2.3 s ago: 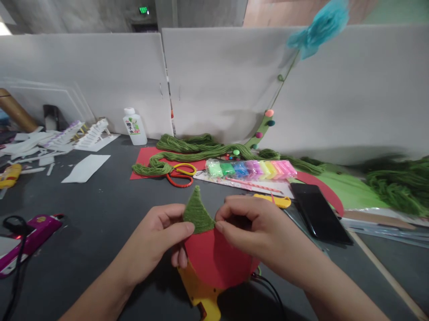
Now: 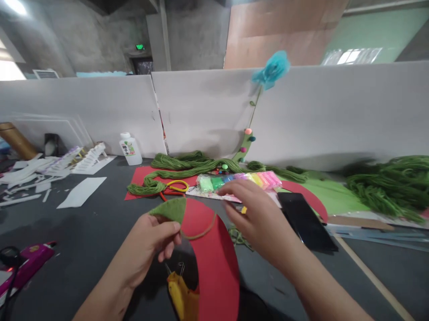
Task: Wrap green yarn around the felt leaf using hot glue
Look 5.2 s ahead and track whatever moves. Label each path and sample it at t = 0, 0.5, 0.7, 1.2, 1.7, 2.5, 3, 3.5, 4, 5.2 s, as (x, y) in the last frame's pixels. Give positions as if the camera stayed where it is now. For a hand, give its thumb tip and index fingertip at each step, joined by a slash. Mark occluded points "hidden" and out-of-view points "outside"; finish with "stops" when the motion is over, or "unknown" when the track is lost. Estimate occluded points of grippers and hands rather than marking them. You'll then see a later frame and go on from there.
red felt crescent leaf with green-wrapped tip: (209, 245) (189, 239) (188, 243) (200, 250) (206, 263) (197, 227) (194, 228) (197, 234) (200, 247) (181, 272)
loose strand of green yarn: (236, 235) (219, 240) (212, 242) (222, 240) (206, 227) (220, 238) (218, 238) (222, 240) (229, 240) (214, 252)
left hand: (182, 223)/(180, 240) (184, 228)/(181, 244) (184, 230)/(183, 242) (186, 236)/(182, 250) (188, 254)/(185, 260) (188, 218)/(185, 220) (183, 215)/(180, 215) (187, 220)/(186, 226) (191, 227)/(190, 234) (176, 212)/(171, 238)
right hand: (227, 201)/(220, 200) (192, 238)/(191, 246) (196, 241)/(195, 245) (201, 233)/(202, 243) (210, 228)/(211, 232) (211, 210)/(213, 219) (206, 210)/(208, 219) (210, 216)/(211, 228) (213, 214)/(215, 225) (201, 230)/(201, 239)

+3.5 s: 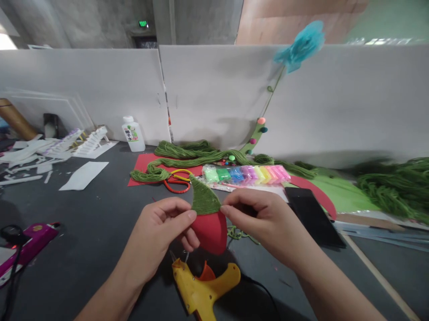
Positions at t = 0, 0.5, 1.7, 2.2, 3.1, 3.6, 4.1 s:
red felt crescent leaf with green-wrapped tip: (210, 225) (213, 239) (193, 263) (203, 264) (201, 267) (193, 260) (199, 264)
loose strand of green yarn: (238, 234) (245, 233) (228, 245) (239, 236) (234, 238) (231, 238) (246, 244)
left hand: (199, 210)/(197, 216) (203, 217)/(201, 224) (187, 201)/(181, 227) (203, 218)/(207, 215) (203, 210)/(202, 218) (195, 198)/(193, 218) (204, 219)/(195, 230)
right hand: (225, 207)/(226, 220) (228, 206)/(230, 217) (213, 221)/(215, 230) (216, 210)/(222, 219) (212, 214)/(215, 223) (211, 214)/(214, 222) (220, 205)/(223, 216)

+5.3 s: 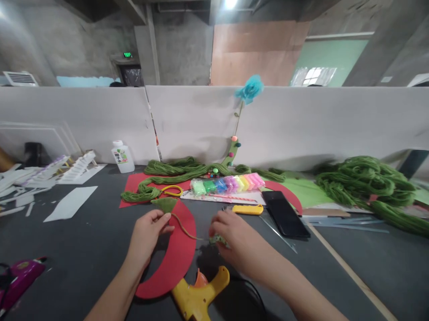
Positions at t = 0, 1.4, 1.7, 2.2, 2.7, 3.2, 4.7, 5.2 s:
red felt crescent leaf with green-wrapped tip: (178, 246) (181, 248) (184, 247) (183, 247) (181, 246) (182, 247) (185, 250) (186, 251)
yellow hot glue gun: (200, 294) (219, 235) (218, 233) (216, 234) (215, 235) (216, 234) hidden (218, 232)
left hand: (174, 212)/(167, 219) (178, 216)/(176, 225) stops
right hand: (222, 247)/(209, 244) (212, 238)/(216, 245) (205, 234)/(215, 245) (205, 236)/(210, 249) (206, 236)/(211, 248) (209, 239)/(213, 248) unknown

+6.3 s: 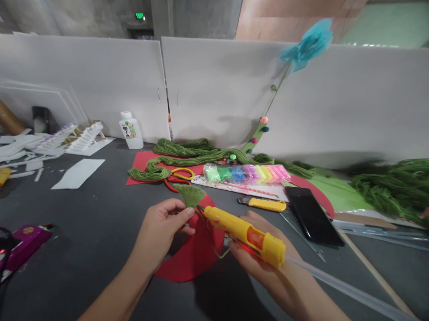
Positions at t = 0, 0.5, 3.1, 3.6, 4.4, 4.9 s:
red felt crescent leaf with green-wrapped tip: (198, 245) (199, 246) (199, 246) (199, 246) (178, 228) (180, 219)
yellow hot glue gun: (246, 235) hidden hidden hidden (244, 273) (205, 287)
left hand: (195, 207)/(191, 214) (195, 207)/(191, 214) (196, 207)/(193, 215) (196, 207)/(192, 216) (178, 194)/(172, 200) (175, 193)/(170, 198)

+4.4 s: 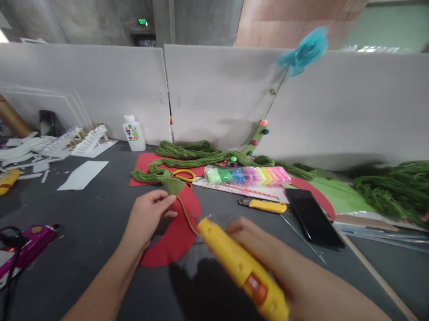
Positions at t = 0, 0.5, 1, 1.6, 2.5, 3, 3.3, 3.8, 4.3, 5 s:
red felt crescent leaf with green-wrapped tip: (180, 228) (181, 219) (183, 216) (193, 240) (199, 249) (203, 251) (200, 253) (197, 258) (198, 253) (200, 204)
yellow hot glue gun: (243, 269) (206, 284) (216, 282) stops
loose strand of green yarn: (191, 225) (191, 225) (250, 233) (228, 214) (224, 234) (228, 238) (229, 237) (232, 238) (237, 238) hidden
left hand: (179, 195)/(174, 201) (177, 194)/(172, 199) (182, 200)/(177, 206) (186, 213)/(182, 215) (192, 221)/(195, 221) (195, 229)/(206, 220) (194, 223)/(204, 221) (195, 220)/(202, 221) (190, 209)/(185, 220) (211, 211)/(203, 235)
right hand: (249, 274)/(234, 271) (234, 279)/(211, 275) (196, 209)/(195, 215) (218, 212)/(214, 214) (221, 217)/(214, 226) (216, 218)/(212, 225) (216, 217)/(213, 224) (213, 216)/(214, 222) (220, 213)/(222, 218) (221, 235)/(212, 240)

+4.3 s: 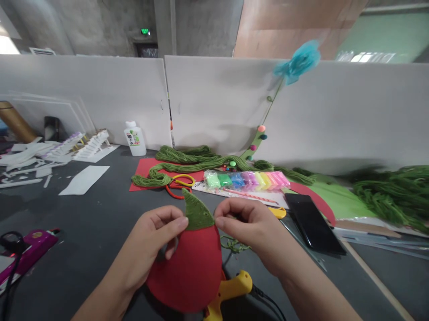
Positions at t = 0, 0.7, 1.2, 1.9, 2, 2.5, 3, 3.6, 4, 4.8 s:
red felt crescent leaf with green-wrapped tip: (194, 259) (197, 211) (220, 225) (221, 237) (222, 239) (216, 223) (207, 219) (212, 226) (217, 236) (206, 195)
loose strand of green yarn: (234, 244) hidden hidden (253, 261) (254, 263) (243, 259) (229, 256) (234, 263) (252, 274) (239, 244)
left hand: (188, 214)/(183, 226) (208, 217)/(199, 241) (200, 223)/(200, 241) (194, 230)/(199, 243) (194, 229)/(198, 242) (201, 216)/(196, 213) (193, 209)/(187, 207) (198, 215)/(195, 216) (196, 214)/(195, 220) (178, 193)/(169, 197)
right hand: (217, 219)/(219, 224) (217, 241)/(208, 246) (228, 224)/(226, 234) (228, 214)/(231, 221) (228, 215)/(229, 223) (229, 208)/(229, 218) (221, 208)/(220, 218) (224, 210)/(224, 221) (220, 216)/(218, 220) (266, 240)/(246, 224)

